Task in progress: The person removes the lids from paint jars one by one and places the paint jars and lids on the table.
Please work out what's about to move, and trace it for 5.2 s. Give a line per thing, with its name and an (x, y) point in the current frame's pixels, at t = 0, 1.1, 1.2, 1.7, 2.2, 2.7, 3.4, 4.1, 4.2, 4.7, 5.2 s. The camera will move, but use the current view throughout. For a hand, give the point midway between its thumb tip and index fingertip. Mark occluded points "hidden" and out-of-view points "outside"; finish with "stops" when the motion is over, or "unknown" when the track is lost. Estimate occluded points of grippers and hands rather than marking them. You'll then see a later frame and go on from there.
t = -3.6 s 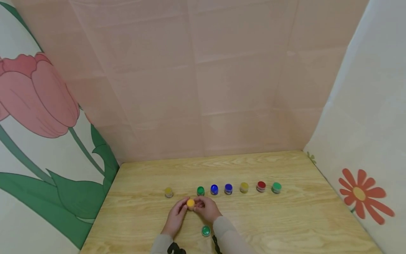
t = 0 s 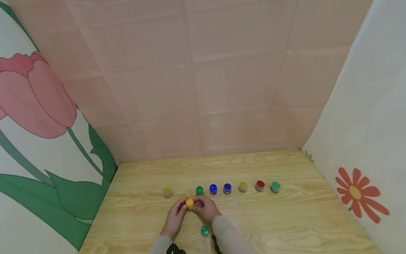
bright yellow paint jar: (190, 207) (190, 207) (190, 207) (191, 205) (190, 205) (189, 201) (189, 197) (189, 193) stops
bright yellow lid: (190, 202) (190, 202) (190, 202) (191, 201) (189, 201) (182, 207) (187, 223) (192, 230) stops
left hand: (198, 201) (196, 200) (197, 201) (201, 204) (199, 201) (196, 205) (197, 223) (201, 231) (201, 231) (201, 232) (195, 216)

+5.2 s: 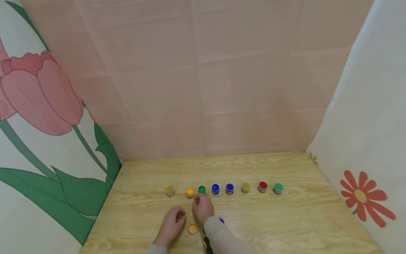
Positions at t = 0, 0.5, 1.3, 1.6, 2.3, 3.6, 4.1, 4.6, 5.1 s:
mustard gold paint jar: (170, 193) (171, 192) (175, 198) (181, 203) (187, 208) stops
mustard gold lid: (170, 189) (170, 189) (175, 196) (180, 201) (187, 204) stops
left hand: (197, 215) (186, 196) (188, 197) (193, 202) stops
right hand: (205, 201) (198, 200) (195, 203) (197, 202) (200, 206) stops

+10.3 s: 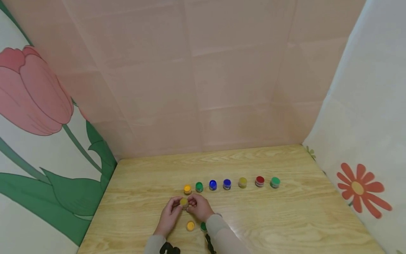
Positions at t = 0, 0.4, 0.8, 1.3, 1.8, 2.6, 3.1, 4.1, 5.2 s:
mustard gold paint jar: (185, 205) (185, 205) (185, 205) (185, 206) (185, 205) (186, 204) (185, 203) (181, 198) (178, 192)
mustard gold lid: (184, 201) (184, 201) (184, 200) (184, 201) (184, 200) (184, 201) (179, 201) (178, 220) (179, 224)
left hand: (192, 201) (193, 200) (193, 199) (193, 199) (193, 198) (196, 201) (191, 198) (188, 220) (191, 224)

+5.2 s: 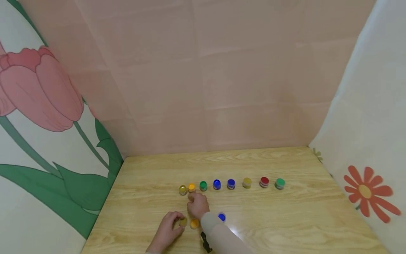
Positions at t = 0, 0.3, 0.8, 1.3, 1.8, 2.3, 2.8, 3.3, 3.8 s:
blue paint jar with lid: (231, 183) (231, 183) (231, 183) (231, 183) (230, 184) (235, 193) (237, 201) stops
left hand: (195, 222) (195, 220) (224, 204) (240, 191) (240, 190) (244, 196) (247, 203) stops
right hand: (199, 200) (202, 201) (233, 198) (249, 190) (248, 189) (252, 194) (253, 202) stops

